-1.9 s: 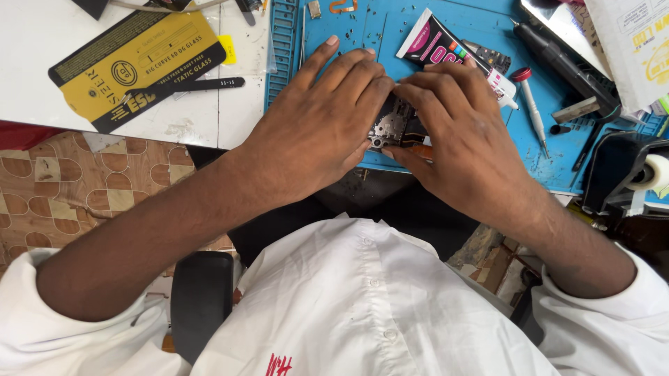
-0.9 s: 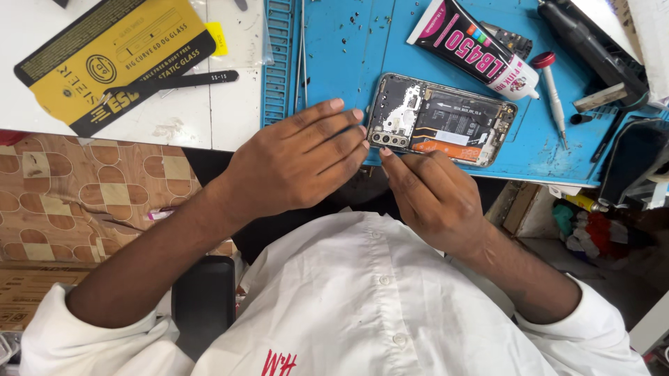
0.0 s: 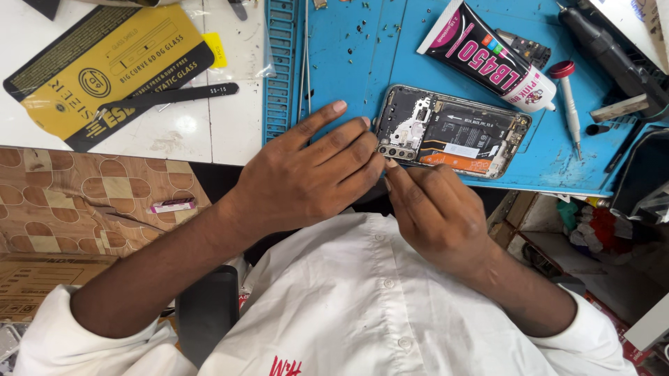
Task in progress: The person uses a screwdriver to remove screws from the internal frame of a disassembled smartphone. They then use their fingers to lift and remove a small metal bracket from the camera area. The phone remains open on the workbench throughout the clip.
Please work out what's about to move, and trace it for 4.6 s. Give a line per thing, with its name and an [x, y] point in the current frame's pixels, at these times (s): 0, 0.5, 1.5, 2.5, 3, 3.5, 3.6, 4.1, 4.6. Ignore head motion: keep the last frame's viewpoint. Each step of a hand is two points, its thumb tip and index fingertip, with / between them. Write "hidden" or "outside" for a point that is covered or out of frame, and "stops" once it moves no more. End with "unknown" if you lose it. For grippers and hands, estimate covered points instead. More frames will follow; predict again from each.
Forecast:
left hand: [370, 170]/[371, 154] [372, 185]/[369, 158] [362, 180]/[362, 162] [357, 174]/[368, 155] [365, 174]/[370, 159] [368, 172]/[373, 163] [370, 172]/[375, 162] [373, 167]/[374, 158] [380, 164]/[394, 137]
right hand: [393, 179]/[390, 161] [396, 149]/[413, 157] [410, 187]/[412, 171] [397, 182]/[387, 157] [400, 184]/[392, 161] [403, 187]/[397, 158] [404, 185]/[399, 163] [418, 179]/[416, 154] [414, 161]/[420, 123]

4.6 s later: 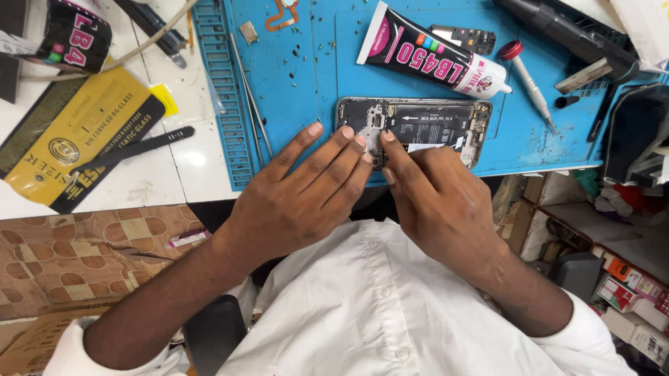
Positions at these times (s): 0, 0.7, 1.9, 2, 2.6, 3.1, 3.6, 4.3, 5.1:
left hand: [354, 184]/[363, 156] [368, 186]/[363, 145] [342, 169]/[353, 140] [340, 169]/[354, 141] [337, 168]/[359, 147] [337, 164]/[346, 138] [330, 162]/[332, 137] [326, 166]/[306, 140] [332, 171]/[348, 131]
right hand: [389, 175]/[385, 140] [396, 147]/[378, 99] [390, 168]/[389, 141] [383, 179]/[385, 161] [374, 187]/[391, 170] [365, 190]/[383, 171] [361, 186]/[371, 173] [367, 165]/[385, 160] [574, 112]/[572, 114]

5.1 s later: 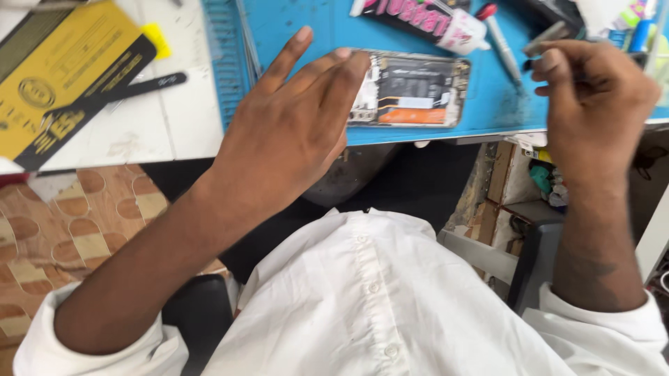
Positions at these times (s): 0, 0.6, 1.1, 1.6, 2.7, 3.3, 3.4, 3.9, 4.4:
silver screwdriver with red cap: [502, 46] [481, 40] [482, 132] [456, 147] [458, 152] [459, 137] [456, 138] [453, 142] [452, 148]
left hand: [337, 115]/[357, 56] [354, 128]/[354, 93] [354, 131]/[359, 96] [353, 129]/[358, 93] [355, 135]/[358, 94] [357, 129]/[361, 92] [357, 129]/[361, 92] [358, 129]/[365, 89] [363, 127]/[363, 92]
right hand: [549, 50]/[547, 55] [488, 67]/[503, 63] [440, 131]/[468, 114] [423, 145]/[425, 138] [429, 153]/[431, 144] [416, 134]/[426, 125] [416, 136]/[428, 125] [417, 137]/[417, 133] [404, 137]/[401, 127]

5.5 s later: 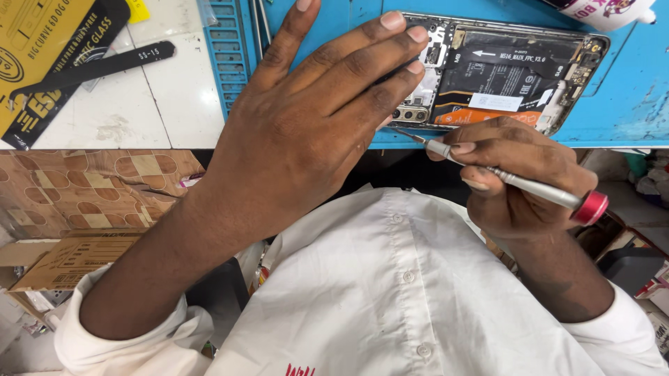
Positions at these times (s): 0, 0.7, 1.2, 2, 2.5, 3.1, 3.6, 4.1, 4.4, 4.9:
silver screwdriver with red cap: [507, 178] [493, 182] [495, 175] [468, 208] [477, 186] [539, 184] outside [580, 89] [582, 85] [574, 79]
left hand: [379, 112]/[407, 78] [380, 114]/[407, 74] [368, 110]/[411, 72] [361, 109]/[408, 68] [350, 103]/[410, 73] [393, 137]/[414, 68] [389, 132]/[403, 31] [380, 132]/[405, 20] [380, 137]/[408, 22] [379, 129]/[415, 25]
right hand: [468, 170]/[487, 149] [452, 155]/[466, 147] [460, 166]/[471, 147] [418, 167]/[438, 161] [438, 163]/[453, 147] [509, 168]/[511, 133] outside/[662, 80] [557, 72]/[543, 62] [561, 68]/[535, 68] [557, 70]/[524, 71]

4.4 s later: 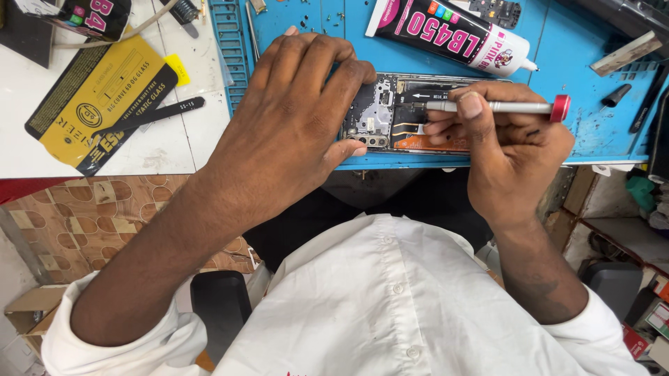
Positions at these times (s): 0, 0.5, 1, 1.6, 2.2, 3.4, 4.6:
silver screwdriver with red cap: [493, 107] [488, 103] [509, 106] [426, 89] [455, 109] [467, 178] [447, 183]
left hand: [358, 156]/[366, 71] [357, 149]/[370, 73] [365, 141]/[379, 77] [366, 141]/[379, 80] [352, 123]/[366, 83] [347, 124]/[365, 83] [343, 111]/[365, 88]
right hand: [474, 95]/[462, 97] [471, 97]/[456, 100] [479, 111]/[475, 87] [386, 146]/[406, 98] [413, 170]/[451, 92] [414, 160]/[427, 154] [396, 164]/[409, 159]

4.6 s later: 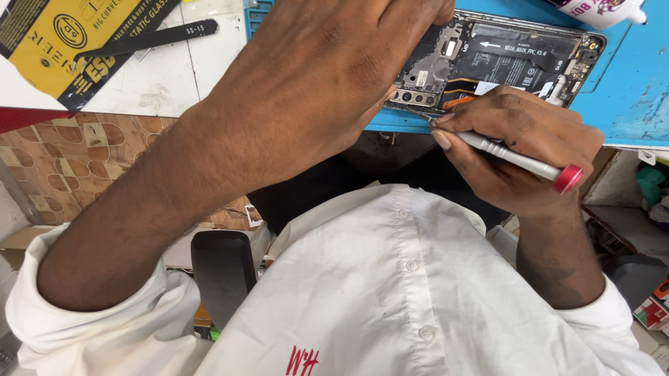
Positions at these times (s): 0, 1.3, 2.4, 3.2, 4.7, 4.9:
silver screwdriver with red cap: [500, 151] [489, 153] [514, 155] [562, 138] hidden outside
left hand: [386, 48]/[426, 12] [379, 49]/[430, 10] [388, 49]/[430, 12] [391, 61]/[414, 11] [435, 142]/[433, 29] [435, 143]/[431, 34]
right hand: [437, 125]/[457, 119] [424, 127]/[443, 121] [452, 125]/[472, 121] [509, 105]/[534, 100] [493, 203]/[420, 189] outside

